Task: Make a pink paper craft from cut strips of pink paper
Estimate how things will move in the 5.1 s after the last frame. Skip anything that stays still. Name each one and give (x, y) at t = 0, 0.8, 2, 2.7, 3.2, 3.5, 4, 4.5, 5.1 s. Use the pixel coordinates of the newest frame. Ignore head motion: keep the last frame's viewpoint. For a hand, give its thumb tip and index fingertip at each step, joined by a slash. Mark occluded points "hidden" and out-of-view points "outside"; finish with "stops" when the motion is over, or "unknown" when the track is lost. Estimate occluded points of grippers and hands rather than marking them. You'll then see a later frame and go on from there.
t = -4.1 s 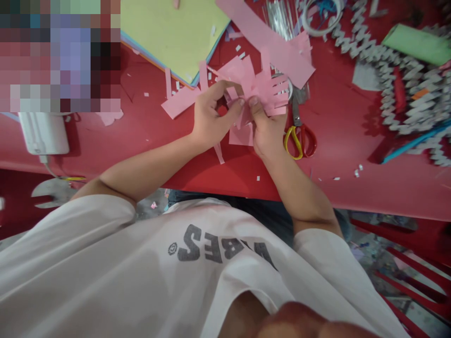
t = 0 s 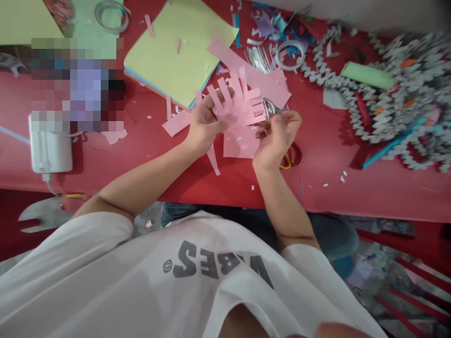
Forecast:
fringed pink paper craft: (238, 103) (255, 101) (236, 97) stops
thin white tape roll: (268, 110) hidden (263, 109) (257, 113) (254, 115) (255, 115) (257, 117) (263, 114) (261, 116)
left hand: (228, 124)/(230, 93) (238, 123)/(221, 83) (244, 141)/(248, 104) (241, 133)/(245, 111) (237, 125)/(240, 124) (242, 121)/(237, 128) (229, 117)/(237, 103) (241, 141)/(257, 117) (240, 143)/(255, 120)
right hand: (277, 118)/(282, 116) (244, 120)/(240, 129) (248, 128)/(248, 127) (243, 128)/(244, 134) (242, 130)/(243, 136) (239, 134)/(239, 140) (250, 119)/(257, 119) (254, 128)/(251, 121) (255, 128)/(252, 125)

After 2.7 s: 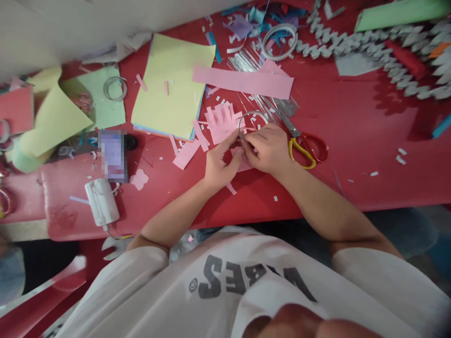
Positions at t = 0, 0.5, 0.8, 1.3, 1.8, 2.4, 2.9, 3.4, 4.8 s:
left hand: (243, 151)/(240, 129) (236, 145)/(239, 141) (238, 144)/(237, 148) (224, 144)/(229, 126) (242, 166)/(252, 137) (242, 167)/(251, 139) (229, 154)/(239, 135) (227, 154)/(240, 139) (235, 163)/(238, 128)
right hand: (244, 144)/(248, 148) (243, 147)/(247, 150) (241, 153)/(243, 156) (248, 134)/(256, 129) (253, 144)/(248, 137) (256, 143)/(251, 140) (252, 150)/(256, 153) (252, 143)/(245, 134) (258, 140)/(256, 140)

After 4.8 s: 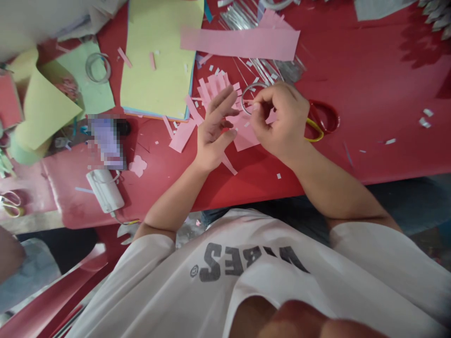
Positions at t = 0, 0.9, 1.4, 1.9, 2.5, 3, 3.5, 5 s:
fringed pink paper craft: (216, 90) (216, 90) (216, 90) (216, 90) (216, 90) (214, 92) (213, 94) (238, 122)
left hand: (233, 137)/(234, 96) (240, 139)/(245, 104) (249, 139)/(242, 96) (239, 128)/(192, 92) (196, 103)/(193, 96) unknown
right hand: (257, 108)/(255, 109) (252, 108)/(247, 106) (247, 113)/(237, 95) (249, 120)/(236, 92) (242, 112)/(241, 93) (236, 113)/(250, 65) (245, 99)/(278, 34) (254, 121)/(270, 63)

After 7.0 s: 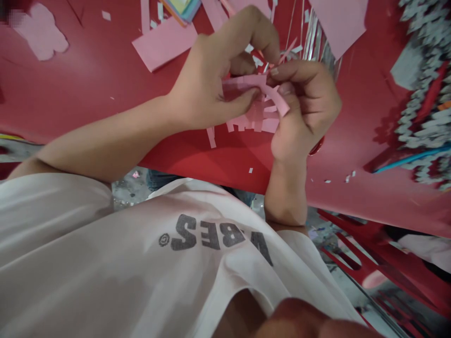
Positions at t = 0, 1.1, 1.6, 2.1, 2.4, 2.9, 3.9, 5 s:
fringed pink paper craft: (255, 99) (253, 101) (251, 105) (247, 104) (247, 103) (249, 98) (251, 98) (255, 98)
left hand: (245, 90)/(283, 59) (257, 93)/(270, 68) (259, 102)/(275, 72) (252, 100)/(279, 68) (254, 100)/(276, 62) (250, 94)/(273, 47) (227, 90)/(237, 32) (226, 56)/(253, 37)
right hand: (298, 91)/(277, 75) (264, 96)/(263, 93) (263, 100)/(263, 101) (263, 96)/(263, 97) (265, 96)/(263, 96) (270, 97)/(269, 87) (273, 91)/(266, 92) (273, 94)/(271, 100)

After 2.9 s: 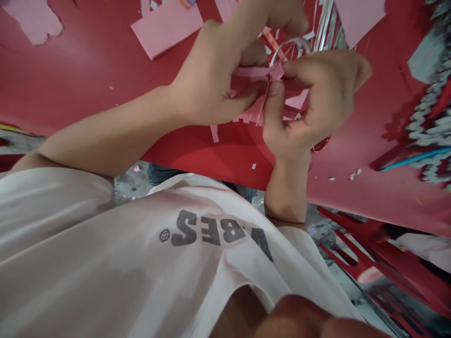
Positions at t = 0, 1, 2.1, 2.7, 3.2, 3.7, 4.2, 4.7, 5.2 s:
fringed pink paper craft: (258, 88) (259, 89) (265, 89) (269, 83) (265, 83) (264, 84) (264, 86) stops
left hand: (261, 82)/(289, 28) (236, 79)/(247, 13) (236, 38)/(265, 19) (264, 58)/(273, 26) (248, 45)/(267, 19) (259, 60)/(273, 22) (259, 61)/(278, 20) (255, 62)/(282, 26) (271, 86)/(284, 33)
right hand: (281, 87)/(280, 77) (284, 80)/(276, 82) (285, 84)/(282, 91) (294, 77)/(287, 81) (287, 76)/(279, 81) (283, 74)/(281, 74) (296, 73)/(284, 73) (308, 73)/(285, 71) (298, 69)/(281, 73)

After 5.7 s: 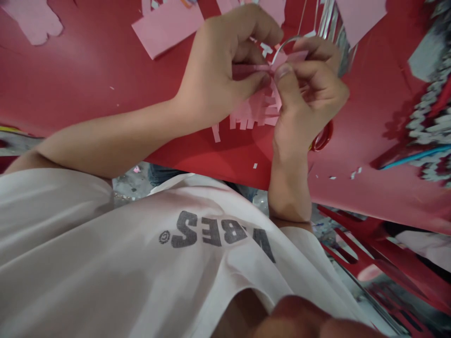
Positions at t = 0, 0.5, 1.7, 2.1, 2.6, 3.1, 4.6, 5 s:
fringed pink paper craft: (261, 88) (259, 89) (254, 99) (260, 103) (250, 101) stops
thin white tape roll: (290, 58) (290, 58) (294, 60) (297, 61) (301, 55) (306, 47) (299, 62) (305, 60)
left hand: (275, 85)/(281, 41) (264, 83)/(275, 48) (253, 80)/(269, 53) (249, 90)/(269, 69) (291, 73)/(288, 75) (267, 70)/(277, 75) (268, 30)/(271, 43) (252, 50)/(290, 42)
right hand: (290, 66)/(276, 74) (291, 70)/(278, 83) (290, 71)/(279, 73) (317, 58)/(303, 65) (298, 76)/(278, 80) (288, 76)/(272, 85) (326, 50)/(314, 50) (325, 58)/(324, 41)

